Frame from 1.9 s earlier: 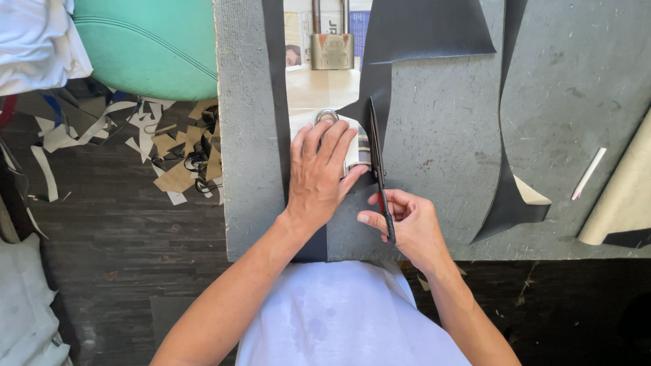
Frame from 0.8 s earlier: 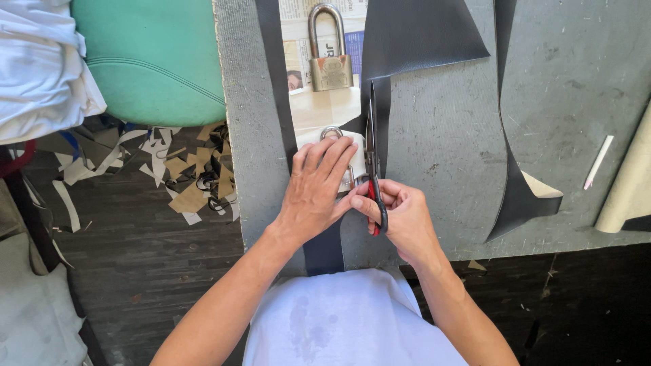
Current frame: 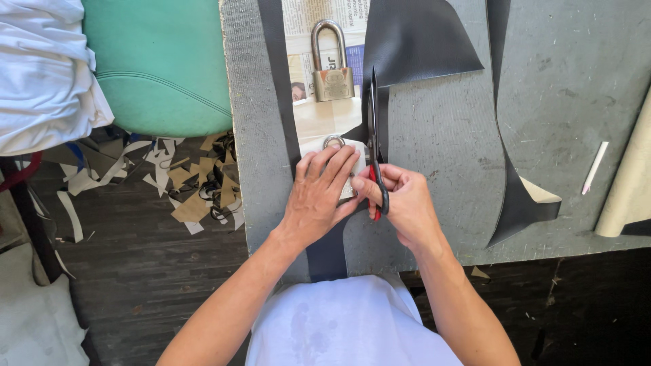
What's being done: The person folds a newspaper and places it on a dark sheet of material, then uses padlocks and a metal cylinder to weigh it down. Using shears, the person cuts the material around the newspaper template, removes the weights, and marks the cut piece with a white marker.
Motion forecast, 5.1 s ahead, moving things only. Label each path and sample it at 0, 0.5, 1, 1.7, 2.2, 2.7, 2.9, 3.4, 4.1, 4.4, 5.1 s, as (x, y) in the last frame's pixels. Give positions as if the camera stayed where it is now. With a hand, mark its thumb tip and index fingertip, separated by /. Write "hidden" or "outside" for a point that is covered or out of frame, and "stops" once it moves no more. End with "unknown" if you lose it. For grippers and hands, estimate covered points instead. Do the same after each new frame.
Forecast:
black shears with red handle: (375, 158) (374, 137) (371, 117) (372, 106) (375, 93) (381, 71) (382, 50) (387, 25) (390, 2) outside outside
left hand: (358, 198)/(355, 152) (358, 199)/(354, 155) (359, 200)/(354, 152) (385, 181)/(364, 146) (383, 178)/(369, 151) (383, 178)/(374, 144) (382, 177)/(377, 141) stops
right hand: (356, 182)/(358, 180) (354, 161)/(354, 161) (351, 142)/(351, 144) (351, 130)/(354, 137) (353, 116)/(356, 124) (358, 97)/(362, 103) (360, 79)/(365, 87) (364, 56)/(371, 67) (368, 33)/(378, 43) (367, 17)/(379, 29) outside

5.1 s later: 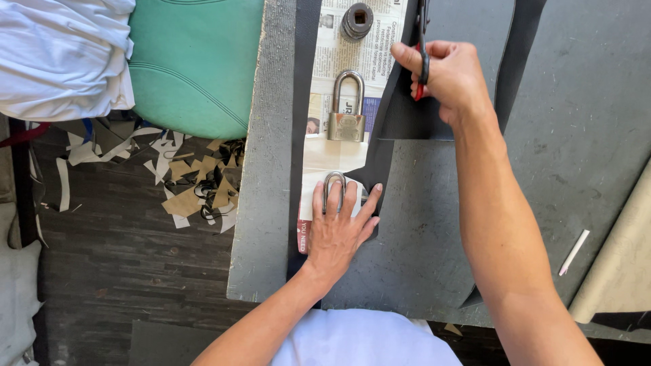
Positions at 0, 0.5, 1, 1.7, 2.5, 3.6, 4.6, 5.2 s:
black shears with red handle: (422, 36) (421, 174) (438, 241) (455, 240) (439, 233) (433, 225) (416, 216) (412, 205)
left hand: (376, 219)/(378, 185) (378, 220)/(382, 183) (310, 231)/(305, 212) (308, 262)/(306, 247) (309, 272)/(305, 251) (311, 280)/(307, 251) stops
right hand: (394, 49)/(405, 62) (413, 195)/(417, 191) (430, 278)/(435, 265) (481, 280)/(472, 257) (469, 270)/(455, 243) (465, 263)/(454, 237) (450, 250)/(442, 221) (451, 232)/(441, 206)

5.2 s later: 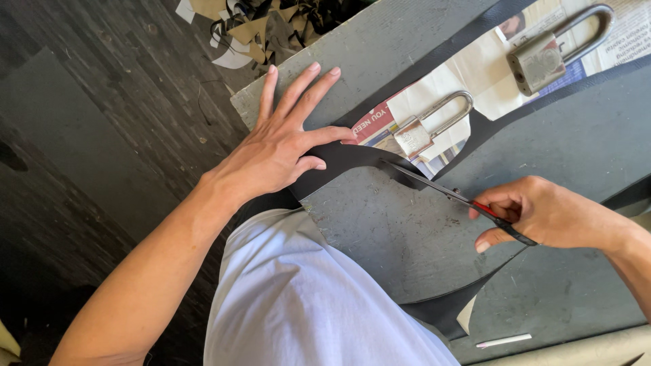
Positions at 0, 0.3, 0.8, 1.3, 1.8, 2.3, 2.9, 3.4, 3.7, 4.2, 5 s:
black shears with red handle: (460, 198) (456, 188) (453, 177) (443, 169) (435, 164) (411, 163) (364, 191) (377, 227) (377, 223) (311, 225) (290, 207)
dark leather sheet: (481, 126) (481, 126) (481, 126) (481, 126) (481, 126) (481, 126) (481, 126) (481, 126) (481, 126) (481, 126) (343, 126)
small silver long-shackle padlock: (425, 129) (425, 129) (425, 129) (425, 129) (425, 129) (425, 129) (425, 129) (425, 129) (425, 131) (388, 148) (387, 149)
left hand: (324, 168)/(353, 141) (323, 169)/(352, 141) (324, 171)/(352, 140) (327, 171)/(356, 140) (322, 179)/(357, 139) (324, 178)/(360, 139) (305, 188)/(353, 136) (352, 123)/(379, 104) (387, 149)/(432, 126) (353, 140)/(406, 139) (303, 153)/(300, 152)
right hand: (476, 248)/(479, 223) (476, 238)/(482, 212) (483, 223)/(483, 197) (474, 217)/(486, 192) (462, 213)/(471, 184) (432, 213)/(443, 178) (374, 251)/(398, 218) (347, 266)/(358, 252) (331, 242)/(348, 231) (265, 245)/(281, 238) (243, 229)/(265, 222)

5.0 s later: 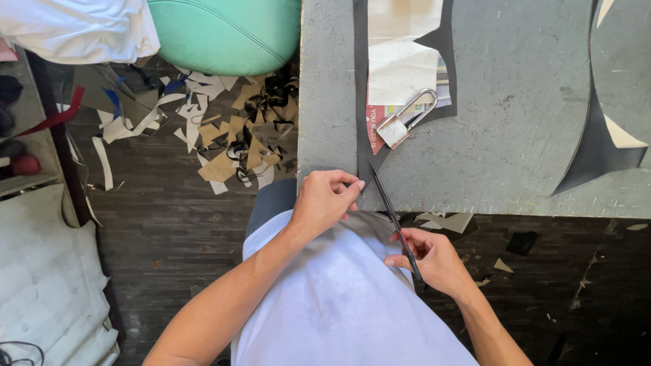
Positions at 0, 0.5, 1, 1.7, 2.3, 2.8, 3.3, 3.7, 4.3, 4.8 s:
black shears with red handle: (395, 220) (390, 215) (382, 204) (373, 195) (367, 178) (365, 164) (365, 151) (365, 138) (366, 117) (364, 101)
dark leather sheet: (363, 142) (361, 130) (361, 122) (363, 106) (363, 90) (363, 73) (363, 57) (364, 44) (362, 15) outside
left hand: (362, 185)/(360, 185) (361, 185)/(359, 188) (360, 186)/(358, 188) (358, 188)/(355, 192) (353, 191)/(349, 196) (348, 195)/(346, 200) (348, 196)/(343, 201) (348, 198)/(343, 205) stops
right hand: (386, 264)/(392, 245) (379, 259)/(387, 242) (368, 247)/(379, 233) (355, 234)/(366, 224) (347, 220)/(355, 209) (345, 205)/(352, 196) (345, 190)/(353, 182) (345, 177)/(354, 172) (345, 155)/(355, 152) (344, 140)/(354, 139)

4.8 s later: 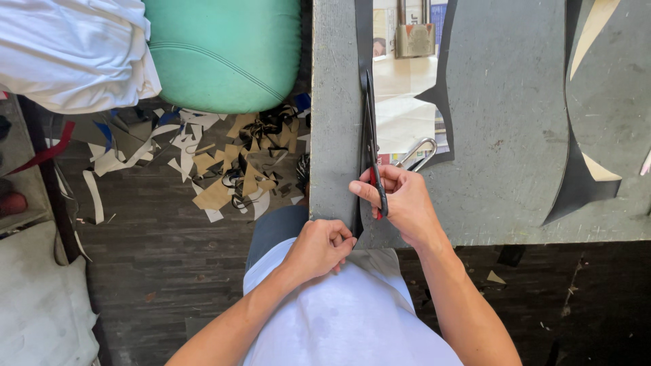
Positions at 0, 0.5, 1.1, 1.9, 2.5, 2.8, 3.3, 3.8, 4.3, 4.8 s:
black shears with red handle: (370, 149) (370, 135) (369, 119) (367, 123) (359, 118) (364, 100) (359, 76) (353, 57) (351, 33) (351, 11)
dark leather sheet: (364, 56) (363, 40) (363, 20) outside outside outside outside outside outside outside
left hand: (354, 241)/(350, 247) (353, 244)/(350, 250) (353, 248)/(348, 253) (349, 87)/(345, 60) (346, 80)/(345, 77) (344, 84)/(343, 80) (334, 92)/(337, 89) (325, 103)/(324, 101) (318, 103)/(312, 101) (314, 108)/(310, 112)
right hand: (353, 187)/(361, 184) (350, 172)/(358, 172) (346, 153)/(355, 155) (342, 158)/(353, 157) (334, 151)/(347, 150) (338, 134)/(351, 130) (333, 102)/(344, 104) (326, 78)/(342, 85) (321, 48)/(335, 57) (321, 22)/(336, 35)

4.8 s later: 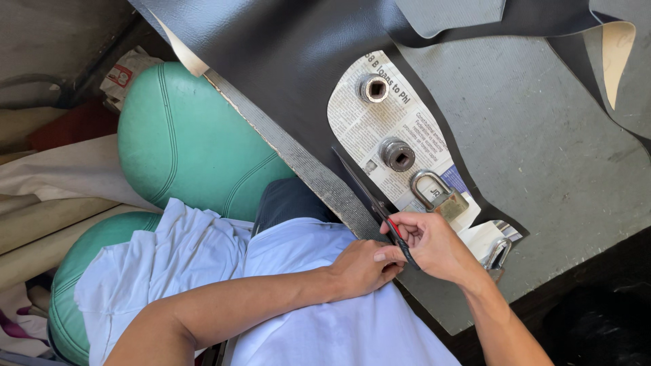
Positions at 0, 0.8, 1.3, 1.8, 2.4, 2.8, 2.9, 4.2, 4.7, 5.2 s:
black shears with red handle: (380, 210) (371, 209) (363, 208) (342, 199) (312, 183) (295, 172) (295, 170) (284, 116) (284, 105) (292, 84)
dark leather sheet: (295, 66) outside outside outside outside outside outside outside outside outside
left hand: (396, 270)/(394, 270) (317, 70)/(343, 38) (296, 66)/(321, 33) (292, 67)/(317, 33) (291, 69)/(315, 34) (290, 68)/(314, 32) (290, 68)/(313, 33) (252, 37)/(271, 32) (241, 30)/(261, 29) (239, 30)/(252, 33)
right hand: (376, 255)/(384, 236) (358, 253)/(368, 236) (348, 251)/(361, 236) (324, 245)/(335, 231) (278, 224)/(291, 215) (256, 199)/(266, 198) (254, 198)/(265, 197) (235, 123)/(239, 133) (242, 106)/(237, 116) (259, 88)/(241, 99)

